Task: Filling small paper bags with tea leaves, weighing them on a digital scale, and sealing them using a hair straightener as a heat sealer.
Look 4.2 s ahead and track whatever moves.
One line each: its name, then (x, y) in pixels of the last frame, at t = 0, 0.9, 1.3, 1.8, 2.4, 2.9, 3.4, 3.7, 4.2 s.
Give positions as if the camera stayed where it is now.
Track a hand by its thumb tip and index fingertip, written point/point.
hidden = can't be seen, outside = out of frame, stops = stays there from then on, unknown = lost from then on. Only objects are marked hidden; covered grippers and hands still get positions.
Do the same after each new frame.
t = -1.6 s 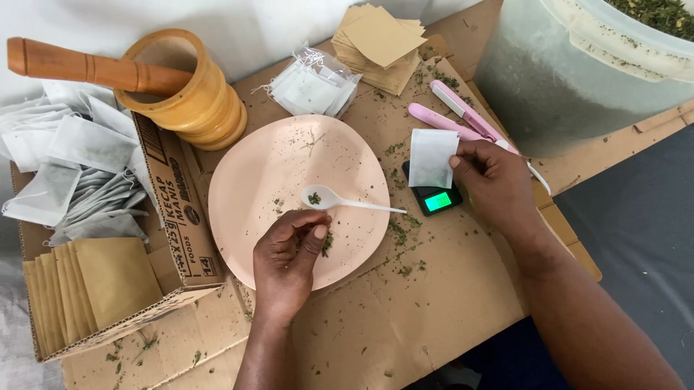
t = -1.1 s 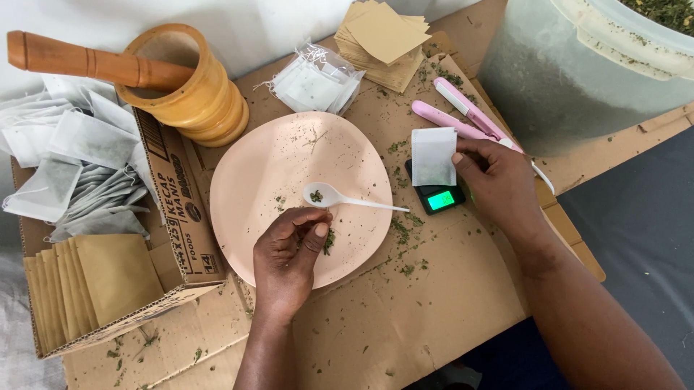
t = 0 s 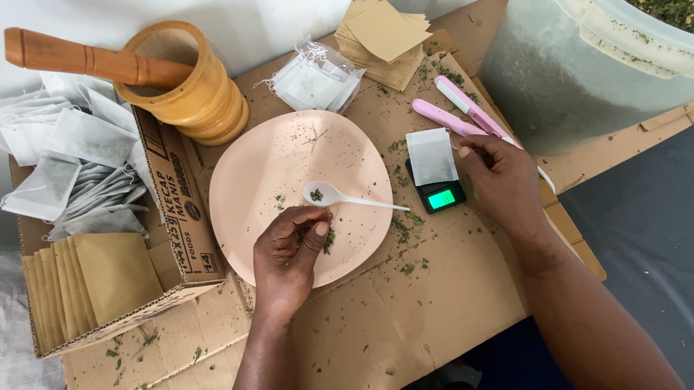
white filter tea bag: (432, 157) (432, 157) (432, 157) (432, 157) (432, 157) (432, 157) (428, 157) (429, 159) (447, 153)
right hand: (468, 149)/(459, 142) (467, 150)/(459, 145) (467, 150)/(458, 143) (466, 149)/(458, 143) (460, 149)/(456, 139) (456, 150)/(444, 143) (451, 153)/(442, 146) (461, 150)/(450, 142) (473, 154)/(475, 143)

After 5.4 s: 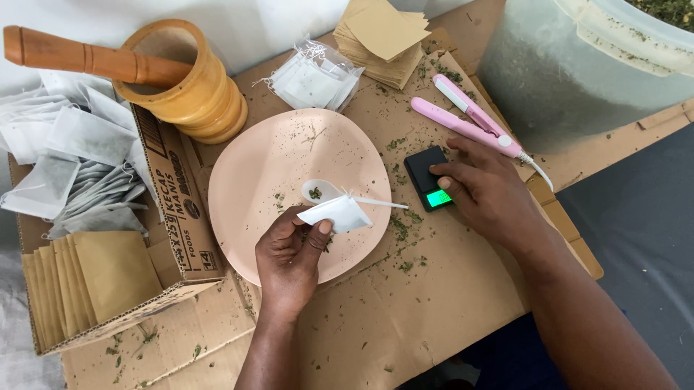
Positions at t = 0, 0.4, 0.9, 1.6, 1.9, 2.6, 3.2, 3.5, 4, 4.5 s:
white filter tea bag: (336, 214) (337, 215) (336, 214) (337, 214) (337, 215) (336, 215) (352, 221) (367, 229) (430, 154) (434, 156)
left hand: (328, 226)/(326, 223) (328, 226)/(327, 224) (327, 227)/(325, 224) (329, 225)/(327, 222) (329, 224)/(326, 222) (328, 225)/(327, 222) (346, 224)/(343, 219) (359, 231)/(354, 229) (340, 226)/(339, 217) (340, 224)/(341, 218)
right hand: (441, 174)/(433, 168) (442, 174)/(433, 168) (439, 174)/(433, 168) (459, 181)/(453, 158) (460, 184)/(453, 156) (458, 184)/(450, 156) (429, 193)/(423, 171) (383, 240)/(381, 224) (443, 166)/(443, 154) (453, 157)/(455, 142)

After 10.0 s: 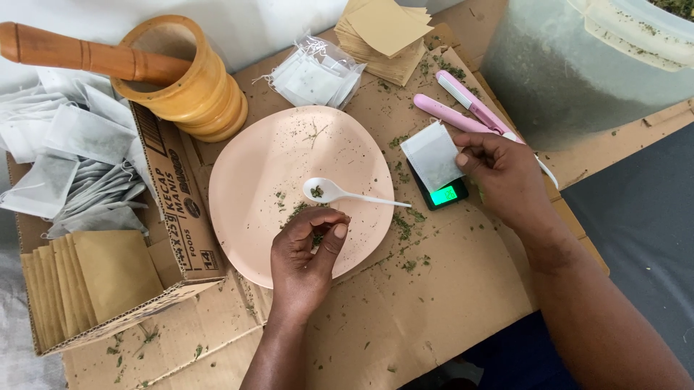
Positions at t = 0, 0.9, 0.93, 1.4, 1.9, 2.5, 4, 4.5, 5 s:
white filter tea bag: (433, 156) (254, 212) (248, 211) (251, 203) (264, 205) (291, 214) (297, 216) stops
white plastic spoon: (345, 195) (345, 195) (345, 195) (329, 201) (330, 199) (321, 184) (308, 196) stops
left hand: (341, 224)/(342, 217) (250, 214)/(249, 203) (245, 213)/(245, 203) (241, 203)/(251, 202) (248, 204)/(250, 200) (269, 208)/(279, 206) (277, 208)/(288, 211) stops
right hand: (464, 157)/(456, 144) (282, 216)/(271, 207) (286, 208)/(276, 198) (352, 203)/(347, 191) (354, 198)/(344, 188) (355, 183)/(343, 169) (345, 189)/(328, 181) (341, 191)/(323, 181) (336, 193)/(322, 182)

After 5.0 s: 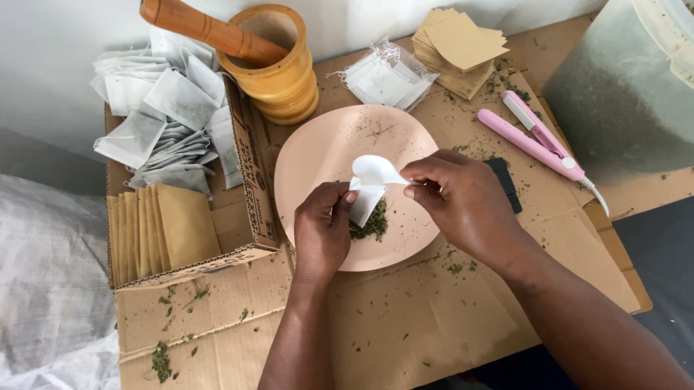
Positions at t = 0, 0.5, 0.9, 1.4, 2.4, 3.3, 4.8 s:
white filter tea bag: (365, 202) (362, 200) (365, 206) (368, 210) (368, 203) (368, 203) (329, 186)
white plastic spoon: (403, 181) (422, 169) (414, 175) (403, 185) (399, 181) (403, 188) (405, 178)
left hand: (349, 189)/(358, 194) (346, 189)/(353, 195) (353, 194)/(356, 194) (359, 197)/(366, 192) (368, 215)/(350, 168) (355, 209)/(349, 168) (313, 183)/(312, 175)
right hand: (410, 184)/(399, 172) (435, 176)/(422, 164) (428, 170)/(417, 170) (425, 175)/(404, 183) (416, 162)/(398, 180) (413, 187)/(399, 186) (411, 181)/(404, 175)

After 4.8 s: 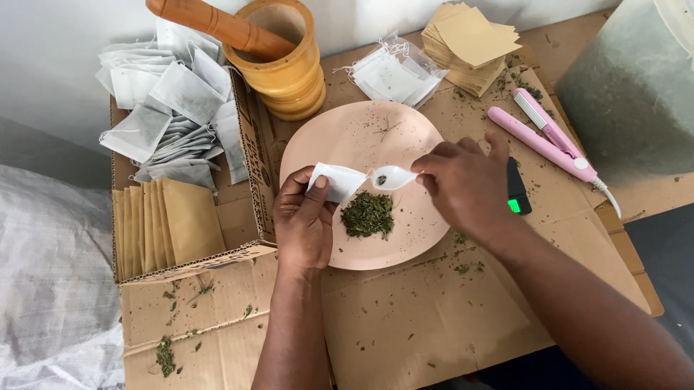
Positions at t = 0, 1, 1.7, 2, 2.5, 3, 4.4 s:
white filter tea bag: (337, 183) (369, 198) (363, 192) (364, 194) (364, 196) (364, 195) (372, 196)
white plastic spoon: (413, 175) (405, 193) stops
left hand: (321, 179)/(320, 171) (373, 196)/(377, 192) (366, 189)/(368, 186) (366, 191)/(367, 186) (366, 193)/(367, 187) (367, 193)/(368, 187) (375, 193)/(376, 187)
right hand: (420, 178)/(413, 172) (413, 205)/(406, 196) (532, 178)/(512, 164) (531, 182)/(512, 164) (533, 186)/(510, 166) (531, 186)/(519, 166) (528, 193)/(528, 163)

